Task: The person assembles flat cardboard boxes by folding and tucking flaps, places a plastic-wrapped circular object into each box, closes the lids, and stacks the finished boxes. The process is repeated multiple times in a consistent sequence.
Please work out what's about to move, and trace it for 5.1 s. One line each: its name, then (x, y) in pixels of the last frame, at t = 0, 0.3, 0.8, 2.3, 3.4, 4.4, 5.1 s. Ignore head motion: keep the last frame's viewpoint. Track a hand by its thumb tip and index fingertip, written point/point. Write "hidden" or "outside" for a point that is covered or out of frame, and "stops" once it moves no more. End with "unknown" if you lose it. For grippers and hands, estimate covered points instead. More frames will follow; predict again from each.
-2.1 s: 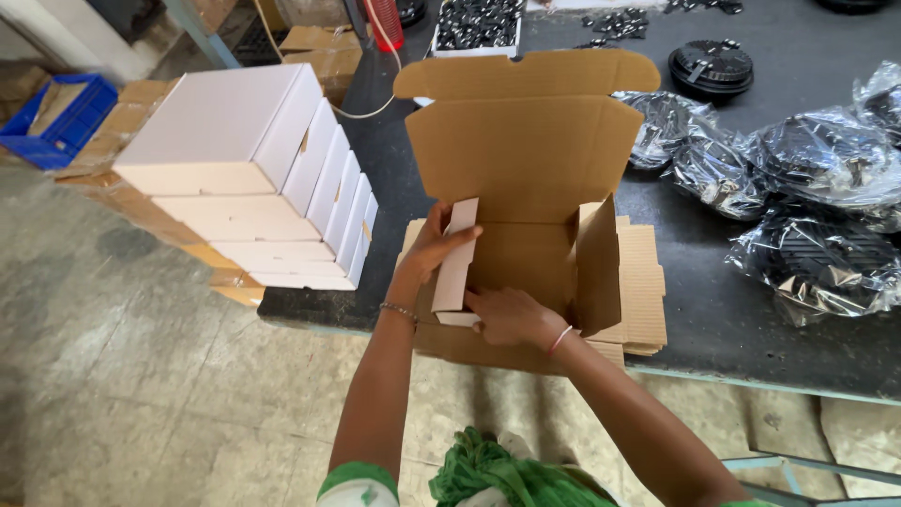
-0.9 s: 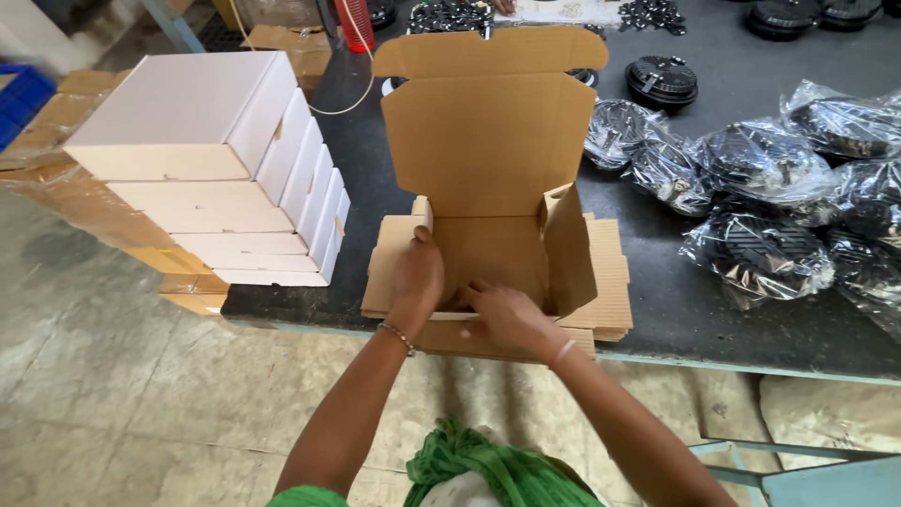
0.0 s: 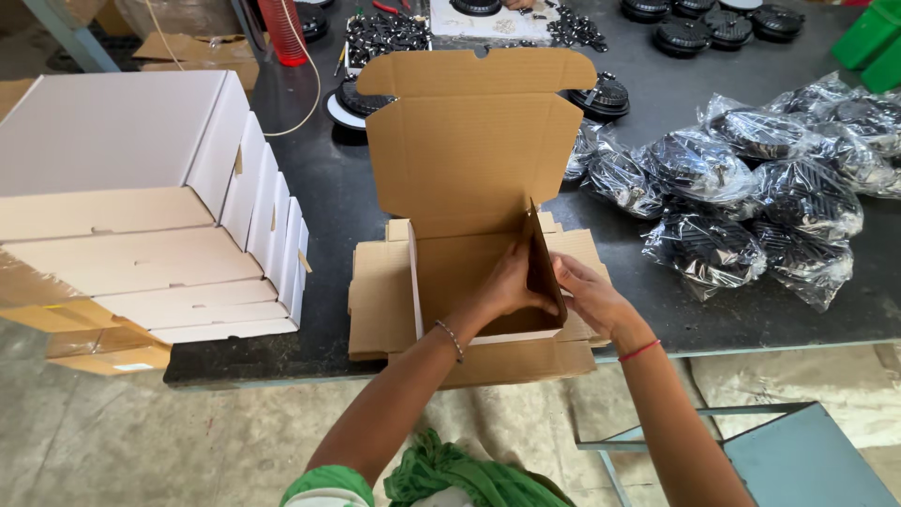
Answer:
white cardboard mailer box: (479, 275) (481, 271) (477, 282) (477, 280) (477, 269) (477, 211) (477, 185)
plastic-wrapped black round light: (700, 166) (700, 166) (700, 166) (643, 213) (474, 288) hidden hidden
left hand: (561, 312)/(538, 223) (542, 299)/(528, 244) (545, 248)/(548, 252) (364, 262)/(364, 249) (421, 198)/(400, 149) (419, 207)/(386, 163) (406, 110)/(402, 120)
right hand: (561, 262)/(541, 255) (531, 272)/(532, 262) (538, 277)/(538, 275) (688, 192)/(700, 184) (542, 202)/(546, 167) (573, 207)/(575, 163) (563, 119)/(564, 135)

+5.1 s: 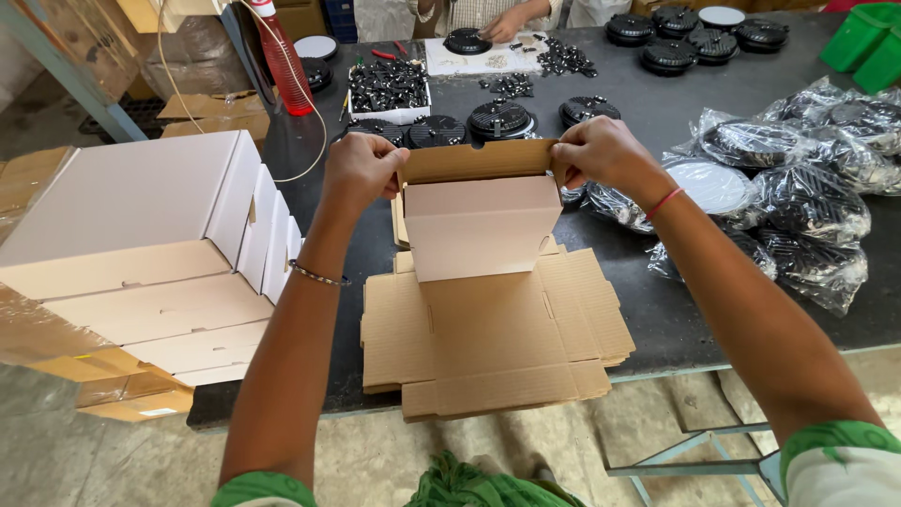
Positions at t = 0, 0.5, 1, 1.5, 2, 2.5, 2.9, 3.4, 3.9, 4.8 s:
white cardboard mailer box: (479, 214) (486, 216) (482, 224) (483, 228) (525, 247) (141, 130) (143, 172) (114, 175) stops
left hand: (405, 150)/(402, 159) (412, 164)/(410, 167) (414, 188)/(407, 182) (425, 229)/(416, 212) (442, 271)/(465, 234) outside (43, 243)/(1, 224) (151, 348)/(111, 346) (389, 389)/(354, 371) (509, 378)/(476, 325)
right hand: (555, 146)/(558, 161) (559, 167)/(557, 152) (556, 199)/(557, 173) (554, 222)/(557, 197) (584, 207)/(551, 214) (255, 43)/(242, 51) (202, 81)/(207, 89) (338, 136)/(332, 121) (616, 366)/(643, 344) (507, 373)/(530, 317)

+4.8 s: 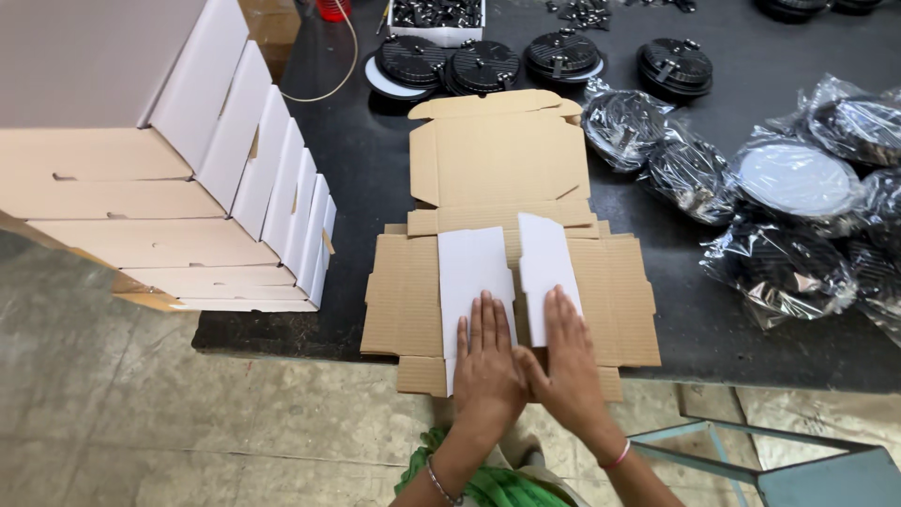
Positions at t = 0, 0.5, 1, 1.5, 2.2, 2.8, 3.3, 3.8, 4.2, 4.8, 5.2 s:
left hand: (517, 354)/(492, 294) (432, 233)/(438, 239) (473, 247)/(463, 217) (452, 188)/(444, 197) (475, 410)/(478, 382) (398, 349)/(386, 314) (438, 179)/(459, 183) (421, 196)/(446, 207) (441, 236)/(439, 227) (475, 251)/(441, 231) (434, 258)/(425, 243)
right hand: (516, 351)/(552, 297) (601, 228)/(582, 228) (539, 249)/(549, 222) (579, 191)/(564, 217) (548, 427)/(555, 394) (542, 369)/(524, 349) (544, 357)/(530, 341) (544, 364)/(529, 345) (516, 367)/(488, 341) (498, 369)/(494, 357) (487, 369)/(483, 328)

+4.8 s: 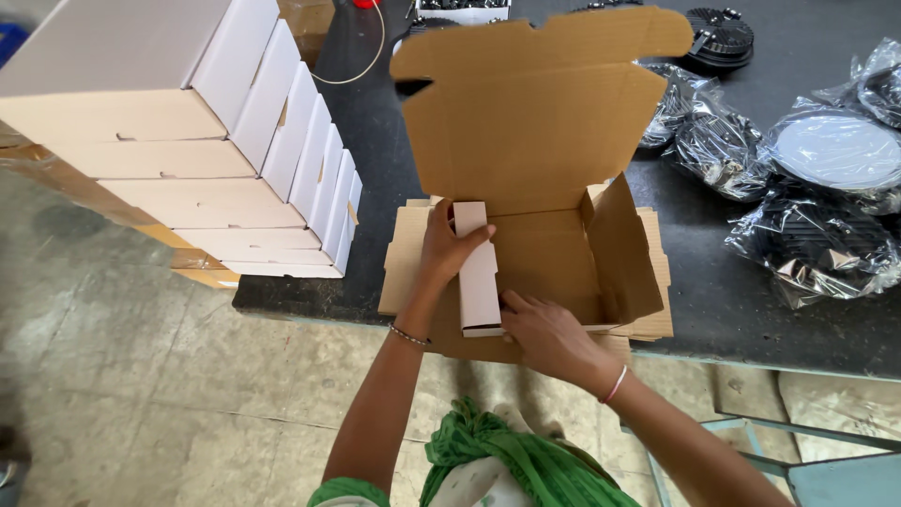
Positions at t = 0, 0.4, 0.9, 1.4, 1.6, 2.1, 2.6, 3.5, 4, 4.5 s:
white cardboard mailer box: (538, 253) (525, 254) (519, 252) (529, 255) (524, 254) (520, 264) (514, 262) (546, 252) stops
plastic-wrapped black round light: (833, 152) (833, 152) (833, 152) (833, 152) (833, 152) (833, 152) (833, 152) (833, 153) (854, 111) (543, 261)
left hand: (493, 226)/(461, 207) (454, 234)/(446, 219) (464, 246)/(439, 203) (617, 307)/(599, 200) (613, 294)/(599, 206) (554, 240)/(576, 191) (581, 230)/(587, 232) (543, 262)/(551, 225) (452, 266)/(452, 243) (442, 162)/(398, 140)
right hand: (511, 340)/(508, 328) (501, 339)/(498, 299) (553, 309)/(537, 288) (644, 240)/(616, 231) (621, 245)/(601, 232) (577, 273)/(605, 248) (590, 278)/(595, 260) (772, 164)/(785, 147) outside/(900, 79) (590, 196)/(589, 184)

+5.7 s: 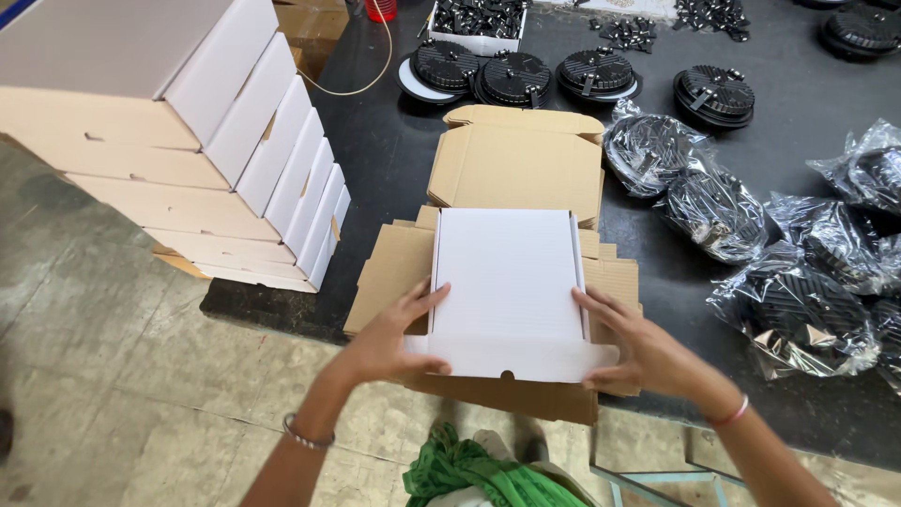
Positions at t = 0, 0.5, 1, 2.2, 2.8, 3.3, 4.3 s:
white cardboard mailer box: (507, 289) (518, 251) (513, 204) (518, 192) (521, 189) (522, 190) (559, 206)
left hand: (444, 368)/(449, 287) (444, 258)/(405, 180) (433, 153)/(429, 143) (445, 110)/(441, 125) (445, 110)/(440, 126) (445, 122)/(438, 125) (493, 211)/(467, 153)
right hand: (586, 384)/(573, 289) (616, 267)/(613, 208) (633, 169)/(627, 157) (626, 148)/(620, 120) (632, 150)/(625, 124) (624, 158)/(621, 130) (669, 176)/(640, 169)

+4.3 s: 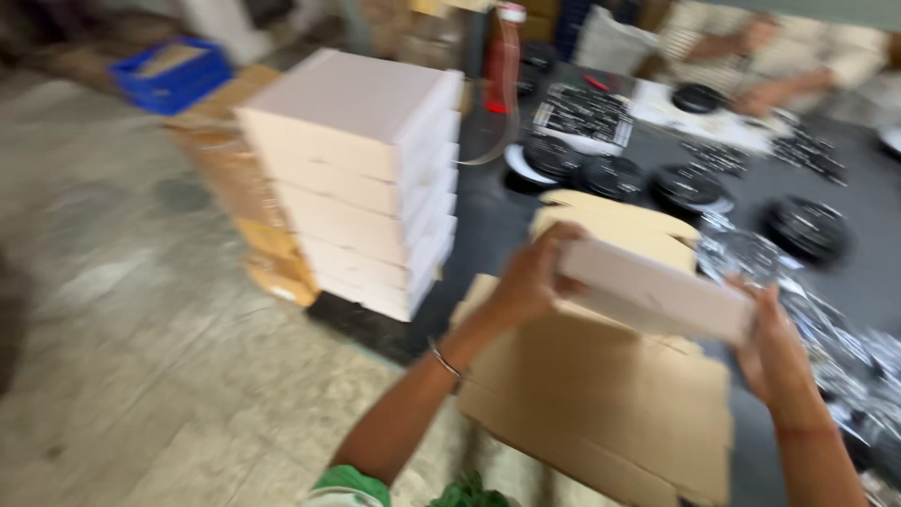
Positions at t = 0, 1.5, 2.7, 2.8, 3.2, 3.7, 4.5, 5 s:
white cardboard mailer box: (655, 292) (369, 90) stops
brown and white cardboard box blank: (598, 366) (598, 366) (578, 349) (578, 352) (581, 342) (565, 321) (582, 350) (586, 350)
left hand: (593, 283)/(583, 228) (396, 319)/(390, 289) (571, 425)/(552, 356) (571, 446)/(555, 370) (512, 288)/(518, 289) (530, 272)/(524, 257) (551, 264)/(539, 275) (464, 423)/(467, 396)
right hand: (765, 288)/(733, 277) (580, 239)/(595, 217) (553, 422)/(606, 378) (545, 426)/(592, 382) (694, 337)/(660, 338) (620, 333)/(652, 313) (670, 284)/(644, 305) (674, 488)/(648, 476)

